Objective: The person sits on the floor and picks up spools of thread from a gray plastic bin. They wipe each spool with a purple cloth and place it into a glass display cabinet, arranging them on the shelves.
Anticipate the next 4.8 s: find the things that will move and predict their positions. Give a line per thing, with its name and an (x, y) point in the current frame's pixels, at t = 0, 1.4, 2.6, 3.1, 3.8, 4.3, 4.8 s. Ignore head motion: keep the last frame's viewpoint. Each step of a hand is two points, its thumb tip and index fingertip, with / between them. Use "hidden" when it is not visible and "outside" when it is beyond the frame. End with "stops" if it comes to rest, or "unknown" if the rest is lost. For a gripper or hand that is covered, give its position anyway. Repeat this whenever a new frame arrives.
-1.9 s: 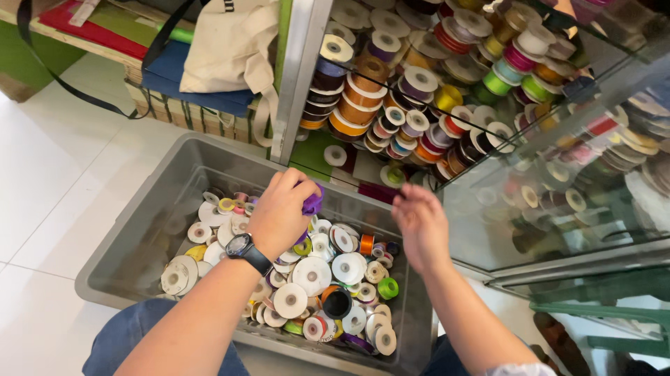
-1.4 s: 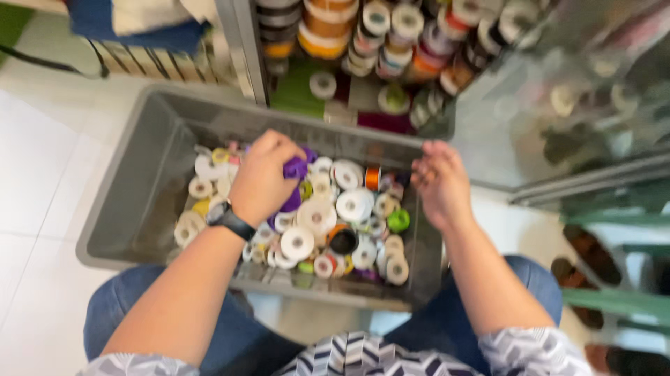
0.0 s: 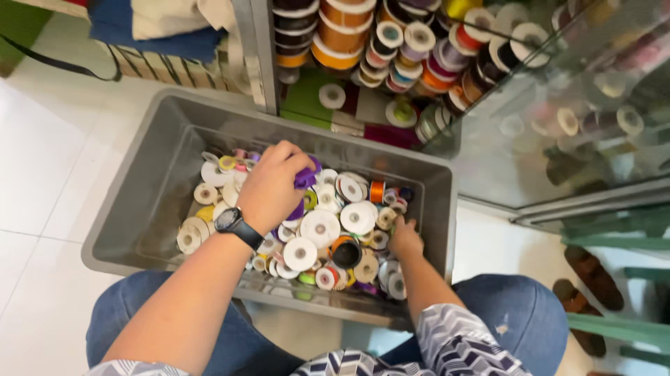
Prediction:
purple cloth: (305, 180) (346, 241) (375, 276) stops
bright green ribbon spool: hidden (385, 213) (517, 30) (547, 23) (559, 26) (551, 27) (576, 21)
left hand: (299, 185)/(310, 173) (372, 229)/(380, 197) (457, 44)/(452, 27) (468, 42)/(485, 15) (472, 38)/(462, 2) (483, 42)/outside (490, 28)/outside
right hand: (392, 241)/(397, 224) (381, 229)/(392, 183) (384, 272)/(356, 249) stops

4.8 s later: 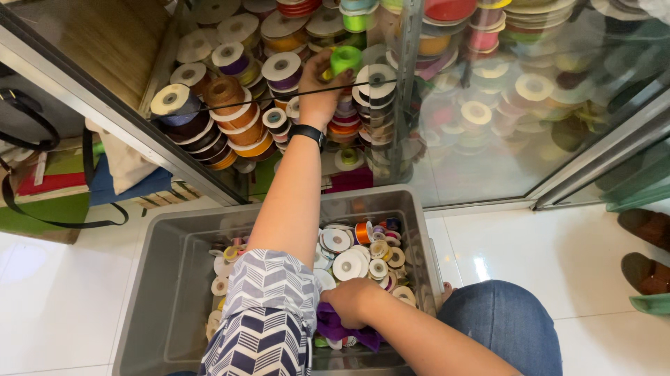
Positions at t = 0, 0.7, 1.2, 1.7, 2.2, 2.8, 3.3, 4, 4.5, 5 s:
purple cloth: (340, 326) (340, 326) (340, 327) (338, 328) (340, 328) (341, 331) (340, 331) (334, 325) (335, 360) (332, 347)
bright green ribbon spool: (345, 61) (352, 54) (362, 51) stops
red ribbon spool with white ends: hidden hidden (346, 69) (346, 74) (350, 72) (355, 65) (355, 59) (352, 64) stops
left hand: (347, 70)/(329, 51) (343, 72)/(330, 46) (332, 80)/(331, 54) (336, 90)/(340, 61) (341, 86)/(345, 75) (342, 81)/(345, 77) (344, 74)/(352, 65) (320, 117)/(327, 92) (290, 224)/(298, 213) (342, 104)/(349, 84)
right hand: (348, 313)/(323, 302) (346, 314)/(325, 304) (348, 313)/(334, 306) (345, 315)/(322, 304) (346, 315)/(334, 309) (346, 315)/(348, 318) (345, 316)/(343, 316) (345, 315)/(318, 304) (345, 346)/(315, 337) (344, 335)/(319, 326)

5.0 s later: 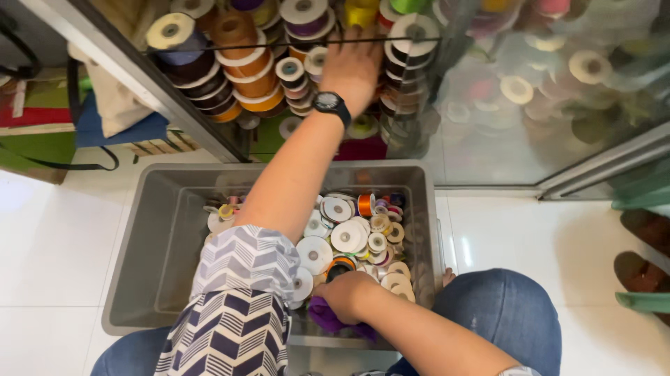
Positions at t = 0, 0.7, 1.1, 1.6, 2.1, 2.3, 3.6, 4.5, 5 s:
purple cloth: (331, 316) (332, 314) (333, 315) (331, 325) (283, 264) (271, 263) (284, 255) (279, 254) (158, 213)
pale yellow ribbon spool with printed label: hidden hidden hidden hidden (375, 221) (375, 221) (332, 44) (374, 31) (374, 31)
left hand: (371, 61)/(382, 38) (351, 48)/(365, 37) (353, 52)/(366, 43) (328, 198)/(332, 179) (276, 278)/(290, 240) (262, 275)/(276, 243) (272, 263)/(285, 236) (268, 260)/(280, 236) (161, 221)/(153, 193)
right hand: (345, 307)/(319, 295) (345, 305)/(318, 294) (345, 306)/(320, 296) (341, 314)/(316, 303) (324, 236)/(319, 226) (383, 223)/(394, 230) (344, 52)/(342, 62) (342, 72)/(349, 69) (362, 241)/(357, 221)

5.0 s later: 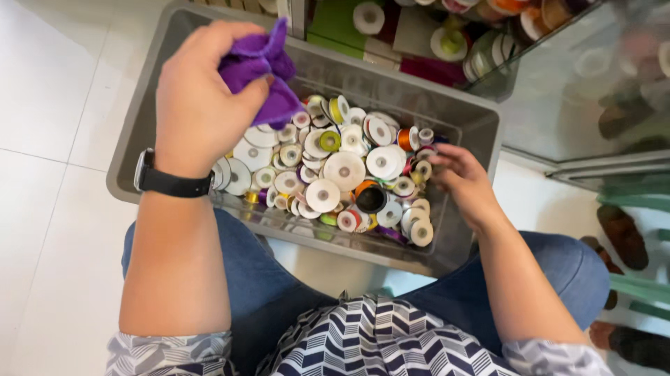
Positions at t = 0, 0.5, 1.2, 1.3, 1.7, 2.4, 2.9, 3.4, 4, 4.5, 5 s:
purple cloth: (262, 71) (283, 85) (305, 97) (321, 105) (388, 134) (456, 103) (440, 132) (419, 174) (419, 178) (437, 168) (436, 145)
orange cord spool with black ends: (368, 196) (369, 198) (426, 136) (435, 136) (418, 162) (410, 132) (496, 67) outside outside hidden hidden
left hand: (261, 83)/(264, 40) (275, 94)/(283, 54) (301, 113)/(308, 76) (319, 119)/(328, 78) (398, 138)/(403, 115) (415, 154)/(399, 94) (507, 113)/(560, 10) outside outside outside outside
right hand: (433, 174)/(430, 151) (378, 203)/(385, 185) (428, 142)/(447, 131) (439, 140)/(453, 129) (421, 140)/(424, 127) (424, 137)/(443, 134) (435, 153)/(442, 141) (418, 206)/(414, 198) (421, 215)/(407, 210) (432, 212)/(414, 205) (436, 165)/(429, 155)

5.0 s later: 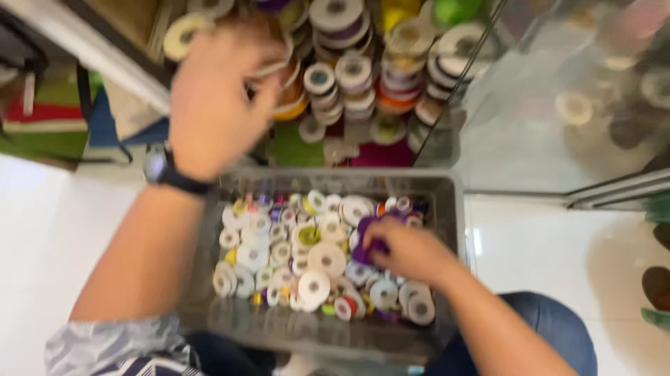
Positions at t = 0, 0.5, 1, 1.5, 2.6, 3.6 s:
purple cloth: (372, 238) (330, 252) (355, 222) (366, 205) (352, 252) (348, 296)
yellow-green ribbon roll: (309, 235) (309, 235) (309, 235) hidden (314, 243) (296, 215)
left hand: (277, 77)/(281, 61) (329, 267)/(330, 223) (342, 241)/(334, 199) (325, 242)/(323, 227) (330, 260)/(321, 213) (309, 231)/(294, 208)
right hand: (375, 257)/(367, 248) (355, 245)/(349, 224) (352, 227)/(360, 200) (366, 212)/(375, 191) (358, 222)/(344, 218) (340, 295)/(341, 282)

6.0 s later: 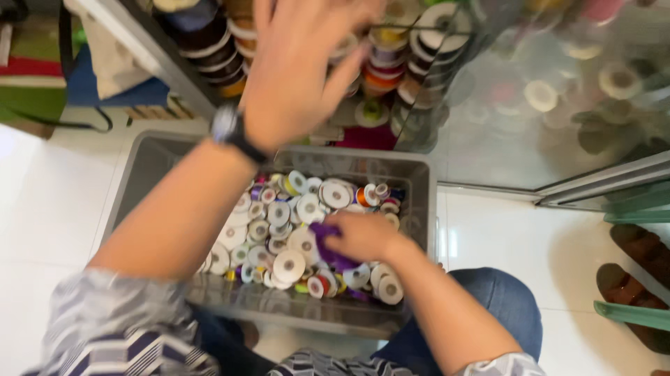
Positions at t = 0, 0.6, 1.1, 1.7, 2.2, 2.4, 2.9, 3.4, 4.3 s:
purple cloth: (330, 245) (298, 233) (245, 201) (278, 212) (263, 187) (259, 210) (271, 220) (273, 207) (292, 229)
orange ribbon spool with white ends: (366, 195) (366, 195) (366, 195) (361, 194) (301, 172) (290, 187) (284, 249) (287, 235) (322, 212)
right hand: (328, 241)/(326, 229) (354, 192)/(332, 171) (377, 181)/(370, 186) (364, 191)/(374, 198) (299, 185)/(315, 168) (282, 203)/(298, 176) (306, 255)/(313, 207) (301, 246)/(320, 184) (305, 239)/(334, 193)

